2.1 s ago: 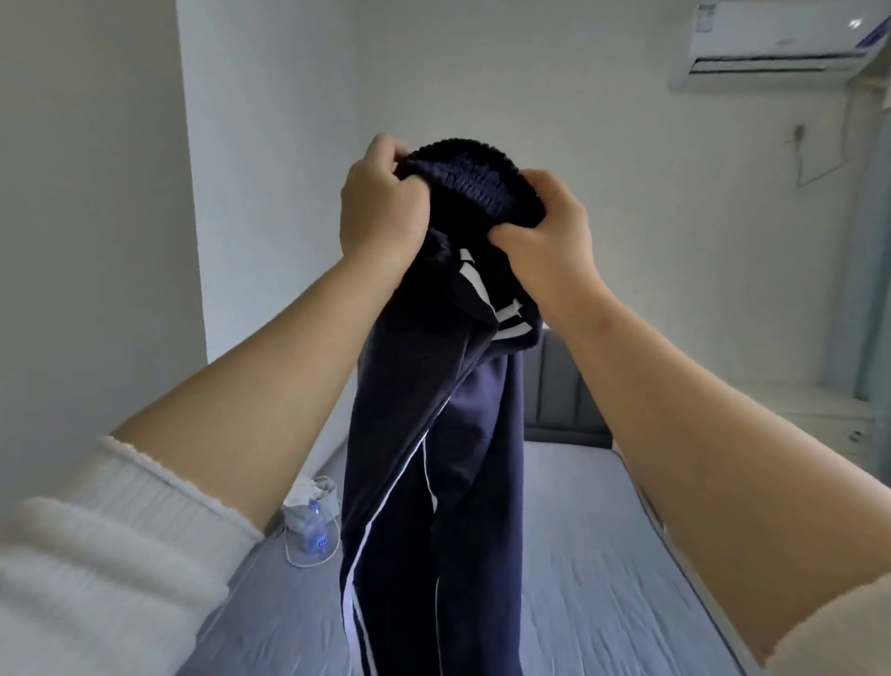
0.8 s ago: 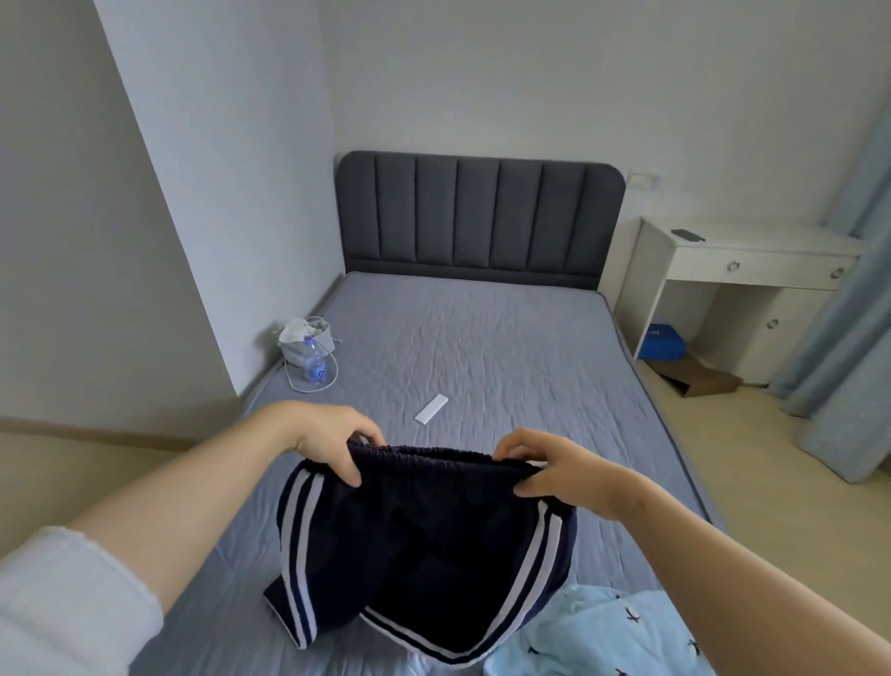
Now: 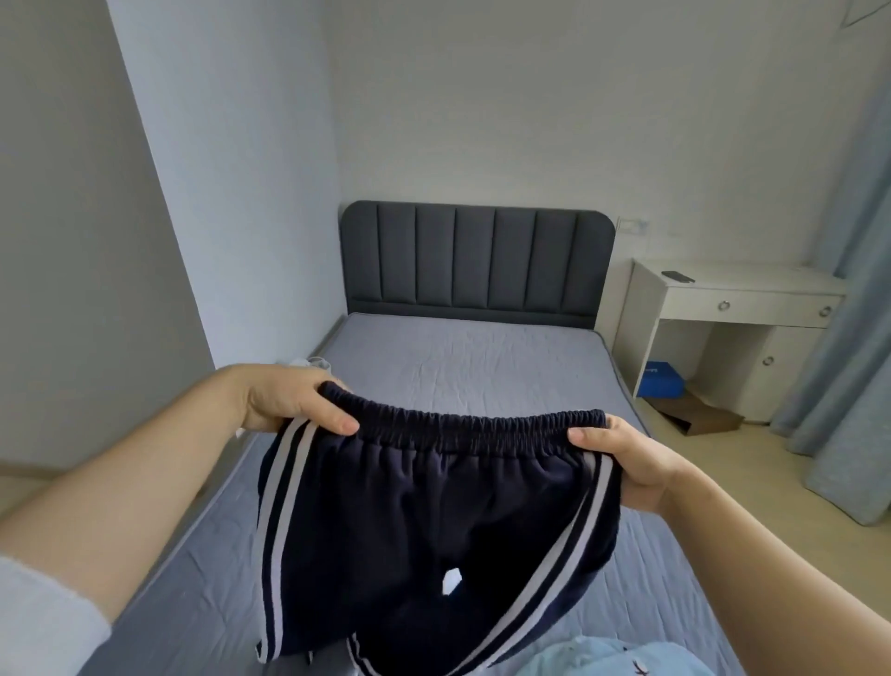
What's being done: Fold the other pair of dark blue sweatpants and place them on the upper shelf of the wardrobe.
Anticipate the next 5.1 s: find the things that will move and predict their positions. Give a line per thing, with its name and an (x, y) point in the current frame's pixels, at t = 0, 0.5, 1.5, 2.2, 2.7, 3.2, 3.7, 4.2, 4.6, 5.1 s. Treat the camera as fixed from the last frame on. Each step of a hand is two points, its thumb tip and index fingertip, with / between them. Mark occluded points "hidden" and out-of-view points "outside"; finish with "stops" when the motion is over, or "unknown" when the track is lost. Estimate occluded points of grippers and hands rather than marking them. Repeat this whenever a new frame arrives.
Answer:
dark blue sweatpants with white stripes: (439, 530) (426, 525) (422, 540) (425, 452) (407, 453) (406, 378) (401, 399) (388, 243) (390, 305) (392, 366)
left hand: (353, 447)/(355, 440) (340, 417)/(374, 372) (502, 385)/(480, 347) (390, 281)/(395, 251) (371, 337)/(382, 247) (327, 215)/(335, 222) (358, 256)/(362, 255) (300, 87)/(303, 85) (291, 75)/(295, 85) (347, 189)/(357, 185)
right hand: (552, 440)/(535, 437) (548, 422)/(546, 408) (497, 323)/(457, 339) (432, 307)/(462, 257) (433, 330)/(437, 312) (446, 207)/(442, 220) (451, 262)/(449, 273) (448, 90)/(451, 114) (457, 74)/(465, 100) (468, 196)/(456, 201)

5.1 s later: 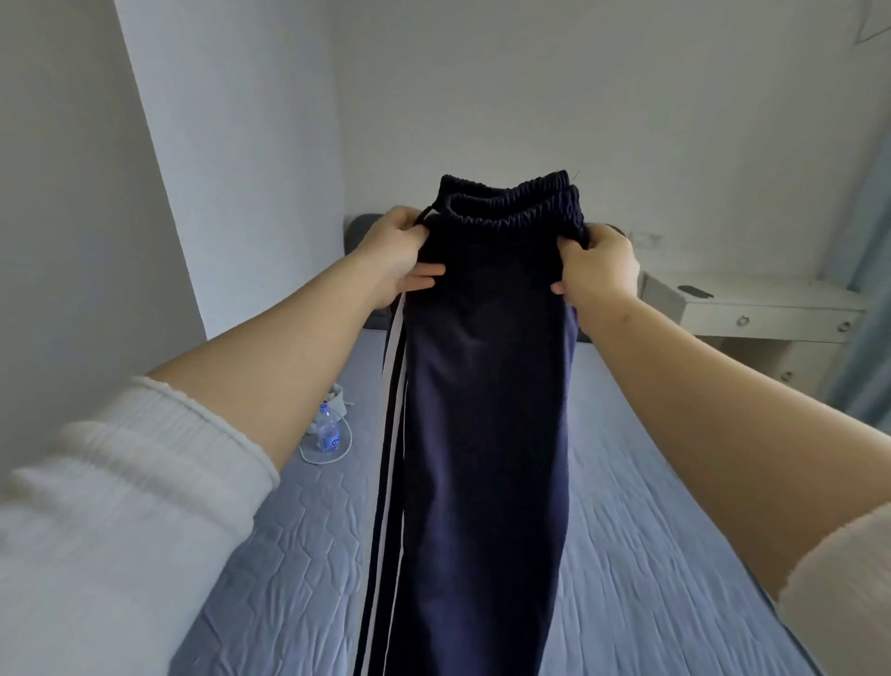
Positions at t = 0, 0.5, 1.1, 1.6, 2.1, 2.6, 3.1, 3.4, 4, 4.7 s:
dark blue sweatpants with white stripes: (480, 432) (491, 383) outside outside outside outside outside outside outside outside
left hand: (425, 225)/(436, 220) (408, 201)/(412, 201) outside outside (385, 635)/(392, 632) (394, 661)/(394, 651) (413, 673)/(390, 672) outside outside outside
right hand: (570, 234)/(561, 241) (575, 252)/(608, 254) outside outside (469, 634)/(470, 633) (457, 648)/(456, 650) (482, 666)/(505, 649) outside outside outside

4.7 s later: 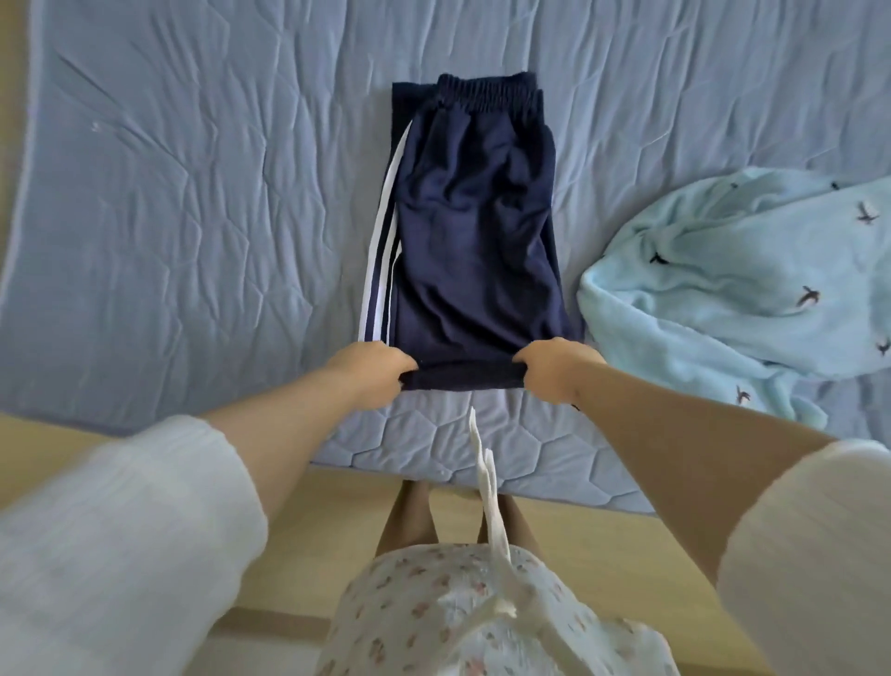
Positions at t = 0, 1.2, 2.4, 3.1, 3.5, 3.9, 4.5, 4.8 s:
dark blue sweatpants with white stripes: (466, 244) (479, 226) outside hidden hidden hidden hidden hidden
left hand: (389, 374)/(403, 382) (445, 244)/(404, 188) outside unknown
right hand: (539, 372)/(510, 372) (508, 219)/(552, 182) unknown

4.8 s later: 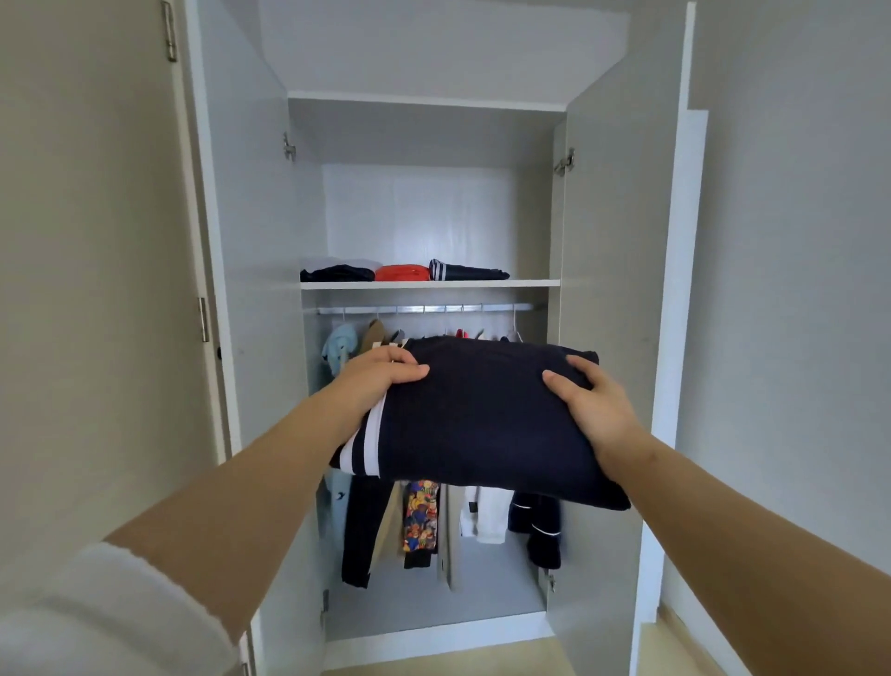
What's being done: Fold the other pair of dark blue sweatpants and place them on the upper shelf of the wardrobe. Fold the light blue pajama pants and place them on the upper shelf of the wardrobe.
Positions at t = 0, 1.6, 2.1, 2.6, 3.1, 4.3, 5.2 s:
dark blue sweatpants with white stripes: (480, 418) (470, 240) (469, 254) (468, 267) (464, 263) (478, 266) hidden
left hand: (428, 369)/(422, 367) (449, 224)/(449, 216) unknown
right hand: (545, 366)/(561, 350) (492, 221)/(501, 214) unknown

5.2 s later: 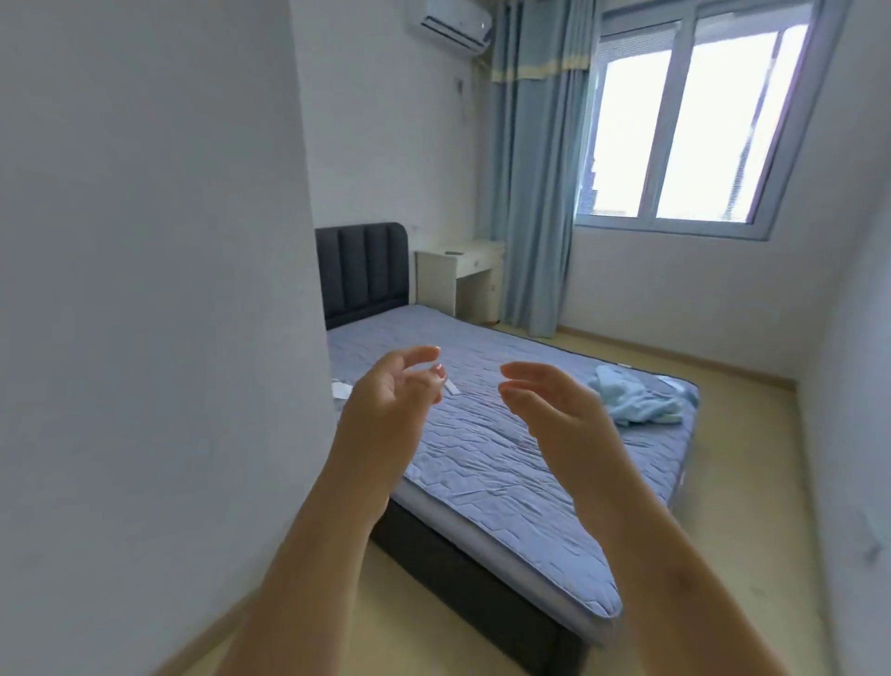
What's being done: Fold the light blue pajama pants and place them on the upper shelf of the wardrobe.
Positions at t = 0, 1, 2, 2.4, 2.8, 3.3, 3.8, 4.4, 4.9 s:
light blue patterned pajama pants: (633, 396) (633, 396) (633, 396) (633, 396) (633, 396) (634, 391) (650, 358) (641, 302) (632, 280)
left hand: (434, 356)/(446, 342) (691, 347)/(698, 344) (700, 334)/(704, 333) (668, 355)/(670, 354) (650, 394)/(644, 395) (645, 401)/(646, 404) (640, 351)/(642, 358) (626, 273)/(628, 273) (639, 231)/(643, 233)
right hand: (496, 383)/(495, 363) (733, 360)/(731, 354) (726, 338)/(721, 338) (684, 355)/(677, 358) (664, 388)/(658, 390) (664, 396)/(664, 398) (648, 341)/(649, 343) (636, 263)/(636, 263) (638, 263)/(635, 264)

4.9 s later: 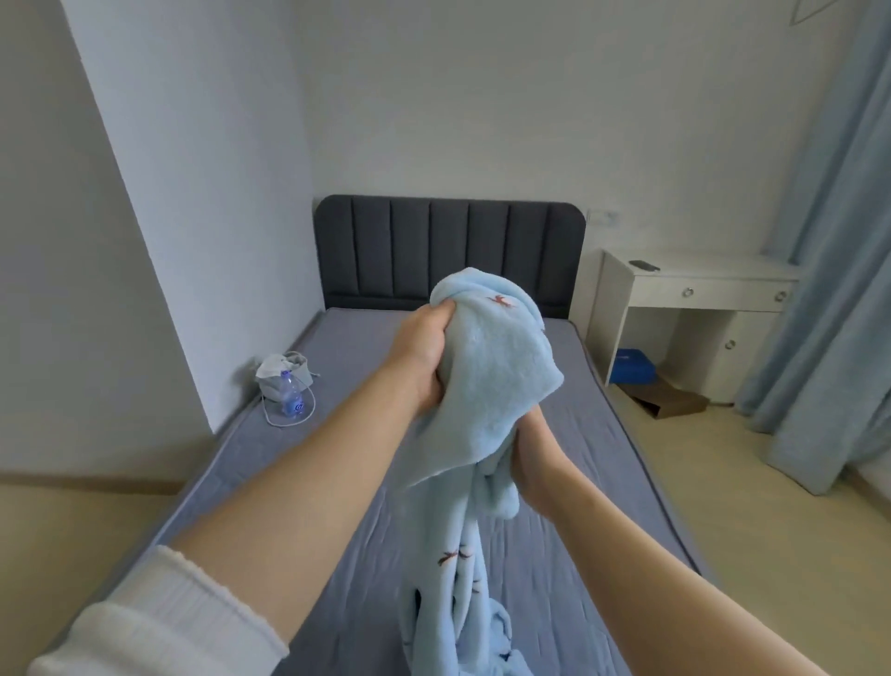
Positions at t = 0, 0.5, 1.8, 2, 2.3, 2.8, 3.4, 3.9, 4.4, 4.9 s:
light blue patterned pajama pants: (471, 439) (467, 482) (480, 482) (475, 502) (436, 494) (471, 476) (477, 438) (467, 430) (401, 400) (424, 413)
left hand: (461, 296)/(484, 308) (456, 398)/(466, 373) (443, 296)/(463, 312) (508, 415)/(495, 404) (422, 374)/(430, 372) (445, 356)/(426, 318) (479, 228)/(481, 241) (423, 254)/(413, 252) (370, 151)/(361, 159) (351, 243)/(357, 198)
right hand: (488, 400)/(473, 398) (506, 315)/(504, 309) (493, 393)/(495, 397) (521, 334)/(513, 358) (470, 373)/(494, 343) (497, 327)/(487, 326) (484, 358)/(505, 309) (485, 241)/(489, 256) (423, 399)/(429, 389) (451, 319)/(465, 298)

